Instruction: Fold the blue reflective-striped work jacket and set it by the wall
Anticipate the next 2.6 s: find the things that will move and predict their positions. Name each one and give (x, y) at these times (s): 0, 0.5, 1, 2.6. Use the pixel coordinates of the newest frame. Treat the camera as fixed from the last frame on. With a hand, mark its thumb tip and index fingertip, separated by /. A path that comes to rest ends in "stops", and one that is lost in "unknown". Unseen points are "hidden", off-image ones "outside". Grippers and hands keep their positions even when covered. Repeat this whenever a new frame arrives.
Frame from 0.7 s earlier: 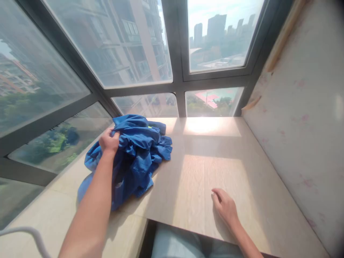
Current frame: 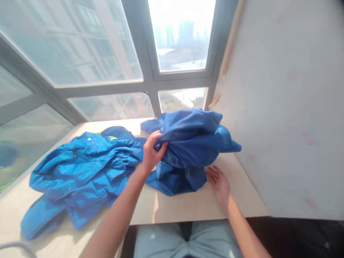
blue reflective-striped work jacket: (188, 147) (189, 170) (189, 147) hidden
left hand: (165, 142)/(163, 136) (168, 186)/(162, 172) (168, 182)/(168, 178) (179, 193)/(185, 191)
right hand: (217, 170)/(212, 168) (218, 173)/(217, 169) (207, 105)/(201, 101) unknown

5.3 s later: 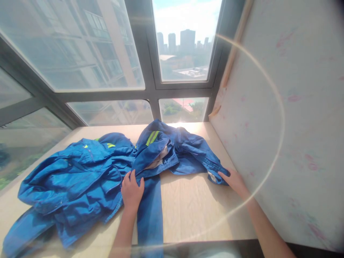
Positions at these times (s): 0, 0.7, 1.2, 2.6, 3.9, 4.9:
blue reflective-striped work jacket: (172, 150) (173, 153) (174, 157) (178, 161) stops
left hand: (141, 177)/(135, 170) (135, 183)/(135, 175) (127, 178)/(125, 175) (190, 206)/(195, 205) (194, 222)/(197, 220) (195, 205)/(195, 208)

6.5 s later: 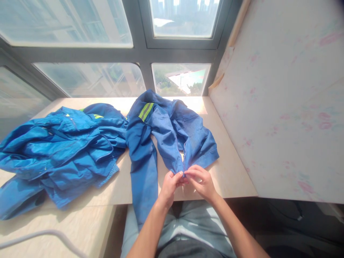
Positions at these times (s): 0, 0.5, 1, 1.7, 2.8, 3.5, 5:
blue reflective-striped work jacket: (169, 131) (169, 130) (170, 131) (168, 132) (168, 150) (170, 158) (170, 157)
left hand: (185, 172)/(184, 173) (183, 172)/(184, 175) (184, 177)/(183, 178) (180, 177)/(182, 182) (181, 173)/(179, 171) (185, 170)/(184, 174) (182, 157)/(182, 161)
right hand: (189, 175)/(184, 175) (186, 176)/(185, 177) (184, 176)/(182, 179) (182, 173)/(180, 176) (180, 131)/(178, 134) (184, 120)/(182, 122) (189, 152)/(184, 154)

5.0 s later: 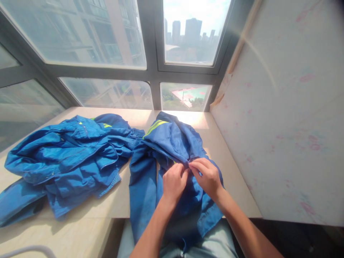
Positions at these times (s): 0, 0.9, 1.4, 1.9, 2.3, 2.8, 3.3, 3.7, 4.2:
blue reflective-striped work jacket: (175, 168) (179, 175) (179, 174) (182, 178) (182, 178) (182, 181) (182, 178) (178, 179) (177, 182)
left hand: (186, 169)/(185, 174) (185, 151)/(180, 160) (178, 161)/(173, 170) (179, 161)/(182, 145) (156, 150)/(158, 146) (156, 147)/(153, 145) (161, 135)/(162, 138) (156, 137)/(158, 133) (153, 141)/(154, 144)
right hand: (193, 165)/(188, 166) (192, 171)/(186, 172) (200, 140)/(198, 138) (190, 137)/(188, 134) (200, 137)/(200, 137) (196, 133)/(196, 138) (183, 127)/(186, 130) (188, 130)/(188, 128) (190, 131)/(192, 133)

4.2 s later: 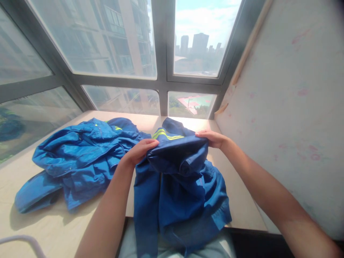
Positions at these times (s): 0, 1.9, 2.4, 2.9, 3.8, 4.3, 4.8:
blue reflective-striped work jacket: (181, 183) (185, 184) (185, 181) (181, 168) (183, 171) (184, 173) (183, 174)
left hand: (160, 144)/(161, 146) (158, 140)/(156, 137) (158, 140)/(154, 132) (160, 111)/(144, 91) (153, 139)/(146, 140) (145, 138)/(143, 136) (152, 143)/(149, 143)
right hand: (195, 136)/(196, 138) (200, 135)/(199, 135) (205, 134)/(205, 127) (206, 110)/(211, 94) (197, 138)/(196, 135) (231, 136)/(230, 138) (208, 135)/(208, 133)

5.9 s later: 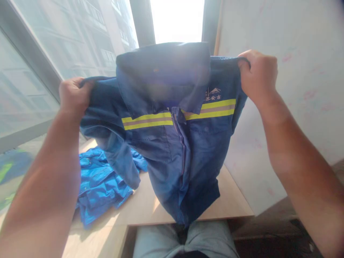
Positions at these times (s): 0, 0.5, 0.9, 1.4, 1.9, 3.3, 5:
blue reflective-striped work jacket: (175, 140) (174, 117) (182, 161) (179, 168) (177, 171) (177, 171) (173, 156)
right hand: (241, 62)/(235, 61) outside/(252, 32) (202, 111)/(204, 114) (192, 157)/(193, 152) (176, 172)/(178, 163) (213, 196)/(207, 183) (219, 161)/(213, 154)

